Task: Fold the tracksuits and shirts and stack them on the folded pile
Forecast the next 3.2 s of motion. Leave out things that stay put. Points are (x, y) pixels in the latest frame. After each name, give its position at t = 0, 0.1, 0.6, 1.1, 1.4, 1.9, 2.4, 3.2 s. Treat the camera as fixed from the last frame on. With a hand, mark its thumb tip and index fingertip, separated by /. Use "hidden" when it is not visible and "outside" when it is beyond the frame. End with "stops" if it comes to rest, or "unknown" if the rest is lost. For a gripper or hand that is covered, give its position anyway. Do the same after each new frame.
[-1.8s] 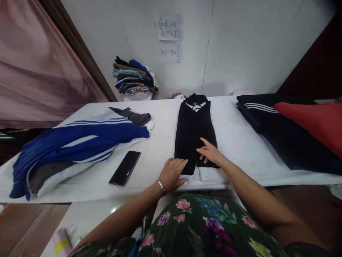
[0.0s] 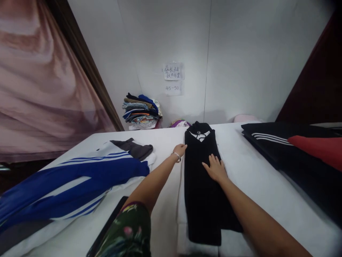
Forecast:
black and white hooded sweatshirt: (205, 175) (203, 175) (202, 173) (202, 171) (201, 170) (203, 174) (207, 177) (200, 182)

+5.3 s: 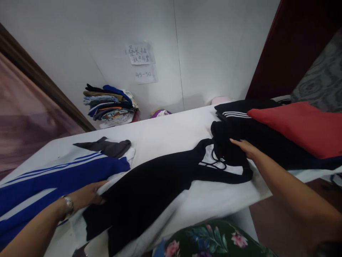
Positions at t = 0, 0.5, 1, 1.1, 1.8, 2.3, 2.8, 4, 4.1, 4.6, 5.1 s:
black and white hooded sweatshirt: (163, 182) (189, 154) (185, 154) (185, 155) (181, 158) (184, 160) (180, 160) (181, 156) stops
right hand: (228, 143)/(228, 141) (262, 98)/(268, 93) (237, 114)/(236, 107) (226, 123)/(222, 119) unknown

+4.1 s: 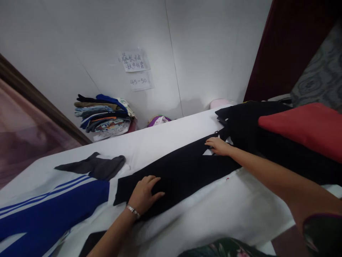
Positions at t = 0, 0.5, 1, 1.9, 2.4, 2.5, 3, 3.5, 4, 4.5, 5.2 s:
black and white hooded sweatshirt: (183, 173) (184, 171) (185, 175) (185, 176) (184, 172) (185, 174) (189, 183) (195, 190) (190, 184) stops
left hand: (161, 189)/(160, 179) (157, 188)/(159, 184) (154, 206)/(152, 196) (152, 214)/(154, 207) (146, 230)/(158, 208) (143, 229)/(156, 206) (133, 251)/(152, 225) (124, 242)/(128, 223) (129, 215)/(124, 215) (123, 225)/(121, 223) (115, 222)/(112, 213)
right hand: (212, 147)/(204, 145) (213, 146)/(208, 146) (229, 157)/(223, 155) (246, 160)/(238, 157) (250, 151)/(251, 149) (247, 151)/(248, 150) (263, 173)/(266, 165) (213, 192)/(205, 177) (195, 196)/(189, 185) (199, 191)/(191, 185) (197, 194)/(190, 188)

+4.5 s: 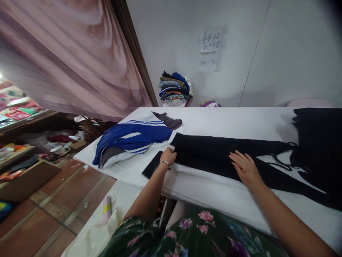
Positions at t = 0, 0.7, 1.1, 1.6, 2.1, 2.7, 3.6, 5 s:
black and white hooded sweatshirt: (230, 156) (228, 157) (224, 155) (223, 156) (221, 155) stops
left hand: (175, 154)/(173, 153) (172, 149)/(171, 145) (191, 145)/(187, 138) unknown
right hand: (234, 164)/(228, 157) (231, 166)/(225, 160) (228, 166)/(223, 159) (245, 139)/(249, 131) (262, 148)/(271, 144) (297, 136)/(305, 126) (276, 138)/(271, 125) (298, 176)/(295, 169)

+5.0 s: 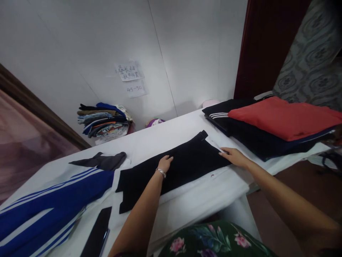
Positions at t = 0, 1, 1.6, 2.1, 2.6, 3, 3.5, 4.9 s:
left hand: (175, 156)/(172, 155) (166, 143)/(171, 145) (170, 155)/(171, 148) (164, 156)/(166, 152) (164, 153)/(164, 147) (183, 159)/(179, 153) (198, 130)/(194, 129) (178, 156)/(174, 151)
right hand: (219, 153)/(217, 149) (181, 170)/(175, 162) (227, 160)/(227, 147) (217, 162)/(210, 159) (215, 163)/(210, 152) (203, 155)/(205, 146) (218, 151)/(217, 146) (212, 178)/(205, 162)

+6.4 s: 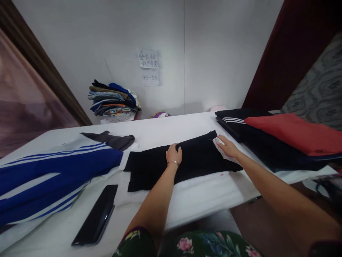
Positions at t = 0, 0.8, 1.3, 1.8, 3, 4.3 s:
left hand: (179, 147)/(178, 144) (176, 149)/(177, 145) (185, 145)/(180, 139) (187, 161)/(195, 154) (180, 144)/(177, 146) unknown
right hand: (216, 142)/(216, 136) (223, 138)/(221, 136) (231, 169)/(226, 161) (228, 169)/(223, 166) (195, 161)/(191, 152) (197, 167)/(193, 165)

